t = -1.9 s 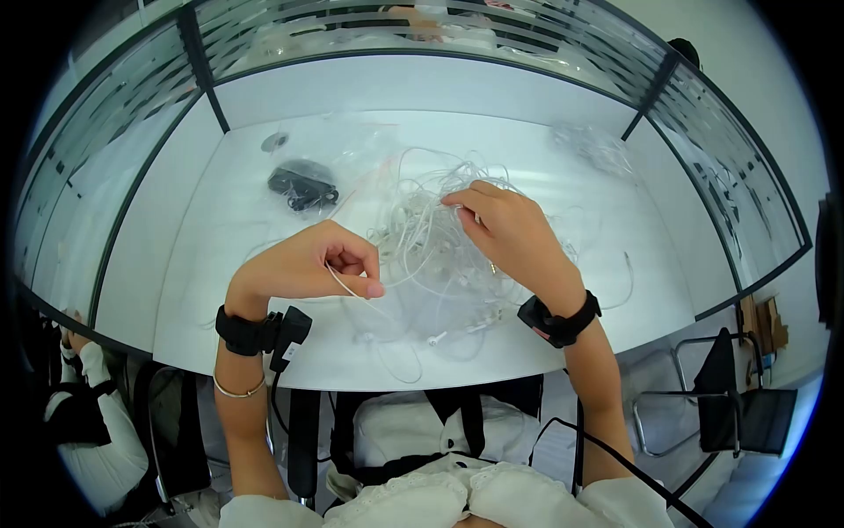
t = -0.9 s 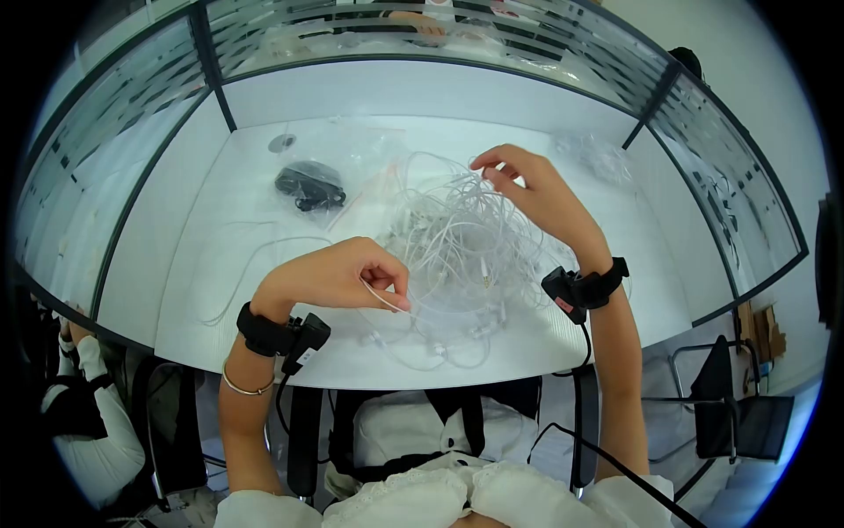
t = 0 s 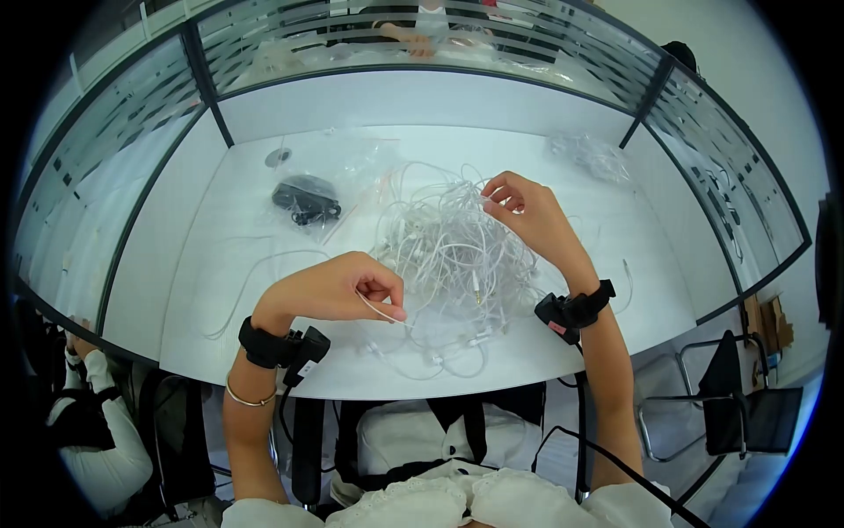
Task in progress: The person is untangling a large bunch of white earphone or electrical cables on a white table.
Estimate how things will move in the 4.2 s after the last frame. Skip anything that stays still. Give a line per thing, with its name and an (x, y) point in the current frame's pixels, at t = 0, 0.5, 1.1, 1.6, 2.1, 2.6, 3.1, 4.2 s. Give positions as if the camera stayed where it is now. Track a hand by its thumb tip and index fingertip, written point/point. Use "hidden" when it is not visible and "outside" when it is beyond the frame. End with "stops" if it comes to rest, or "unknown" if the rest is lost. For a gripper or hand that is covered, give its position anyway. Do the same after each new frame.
single white earphone cable: (380, 309) (380, 311) (382, 312) (382, 312) (378, 310) (375, 309) (351, 256) (400, 229)
left hand: (400, 321)/(387, 319) (403, 322)/(385, 320) (401, 323)/(387, 320) (403, 326)/(390, 322) (405, 322)/(385, 320) (401, 320)/(384, 318) (369, 246)/(345, 248) (431, 209)/(434, 205)
right hand: (486, 205)/(488, 196) (486, 196)/(482, 187) (480, 207)/(481, 205) (477, 216)/(489, 214) (483, 203)/(481, 210) (484, 205)/(473, 195) (477, 210)/(467, 198) (469, 213)/(462, 199)

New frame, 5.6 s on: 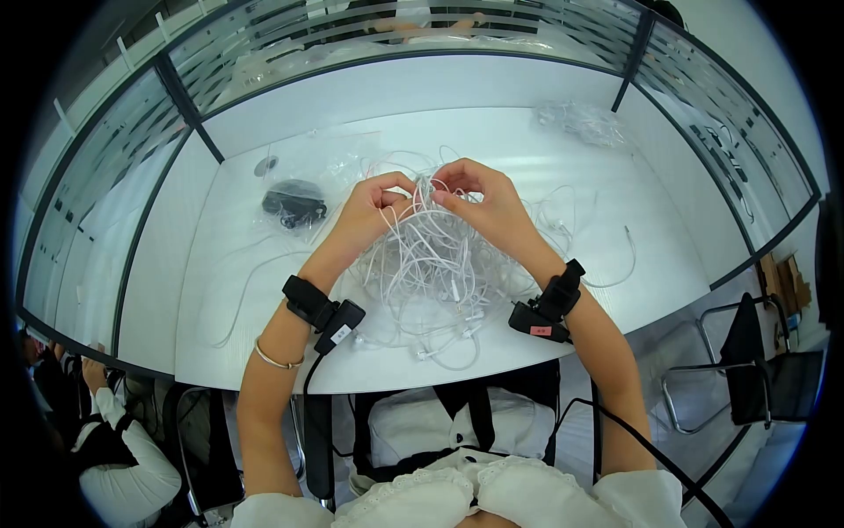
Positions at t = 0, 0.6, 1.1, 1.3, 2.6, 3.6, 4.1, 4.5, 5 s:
single white earphone cable: (393, 222) (408, 234) (363, 226) (336, 222) (358, 237) (370, 256) (375, 254) (367, 245) (373, 245)
left hand: (418, 205)/(421, 200) (428, 212)/(415, 212) (404, 190)/(403, 188) (381, 179)/(384, 177) (395, 198)/(402, 199) (408, 228)/(407, 229) (408, 234)/(411, 233) (401, 217)/(405, 227) (413, 221)/(410, 234)
right hand: (436, 195)/(437, 182) (432, 197)/(440, 193) (444, 187)/(451, 188) (463, 167)/(469, 171) (439, 215)/(422, 210) (423, 201)/(422, 199) (422, 201)/(420, 194) (414, 231)/(419, 225) (420, 212)/(428, 212)

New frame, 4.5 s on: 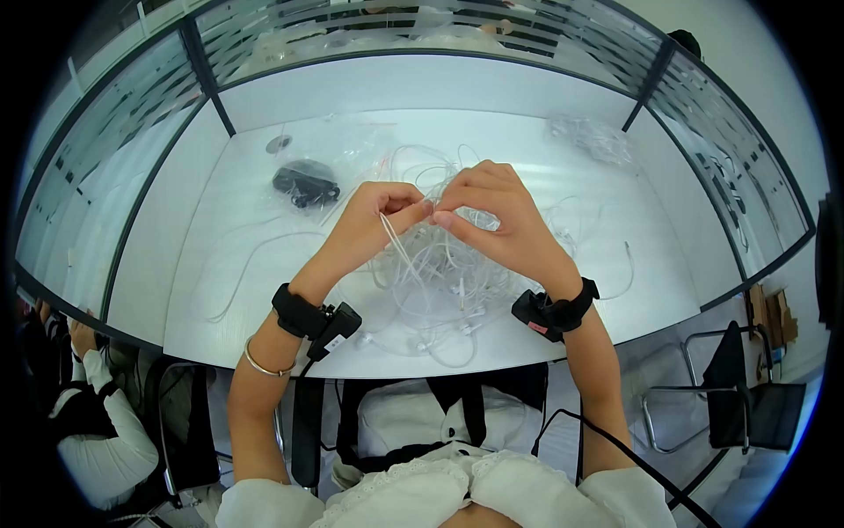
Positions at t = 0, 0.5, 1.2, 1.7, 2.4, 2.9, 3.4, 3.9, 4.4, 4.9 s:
tangled bunch of white earphones: (446, 257) (449, 260) (450, 256) (453, 248) (460, 253) (464, 256) (462, 255) (461, 257) (455, 239) (432, 249)
single white earphone cable: (392, 231) (397, 232) (389, 225) (376, 221) (413, 244) (414, 251) (394, 236) (405, 240) (315, 223) (289, 248)
left hand: (428, 208)/(429, 218) (440, 213)/(433, 226) (434, 194)/(437, 205) (419, 180)/(432, 200) (443, 221)/(445, 212) (438, 225)/(443, 214) (427, 209)/(430, 201) (455, 206)/(438, 214) (362, 146)/(375, 157) (331, 193)/(338, 199)
right hand: (443, 222)/(447, 217) (448, 205)/(454, 206) (461, 206)/(456, 185) (482, 182)/(481, 171) (475, 179)/(485, 160) (465, 188)/(470, 176) (459, 211)/(453, 208) (449, 200)/(448, 199) (483, 183)/(485, 158) (435, 228)/(444, 226)

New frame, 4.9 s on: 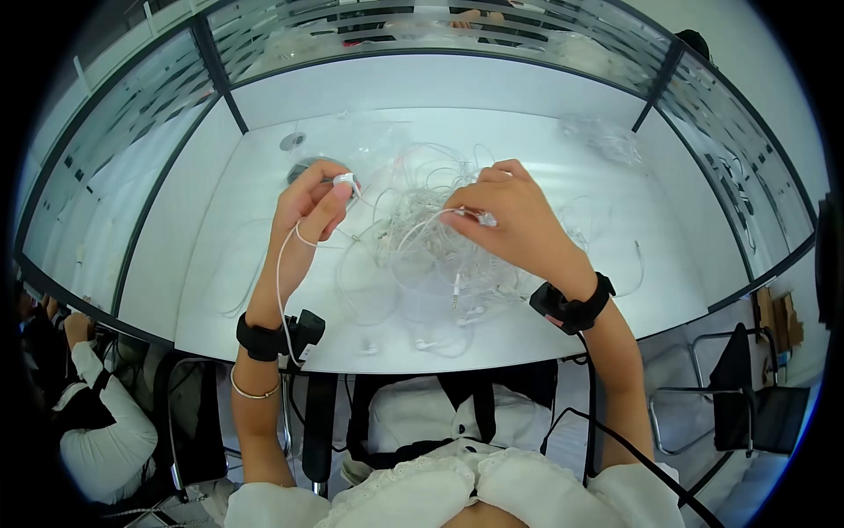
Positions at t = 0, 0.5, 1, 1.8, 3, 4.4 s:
single white earphone cable: (303, 235) (323, 220) (346, 235) (198, 174) (449, 101) (173, 154)
left hand: (346, 181)/(353, 188) (377, 193)/(377, 185) (403, 203)/(405, 197) (222, 74)/(245, 105) (435, 88)/(409, 99) unknown
right hand: (449, 218)/(457, 217) (462, 255)/(461, 249) (438, 224)/(445, 218) (423, 241)/(415, 220) (529, 114)/(527, 169) (354, 136)/(349, 170)

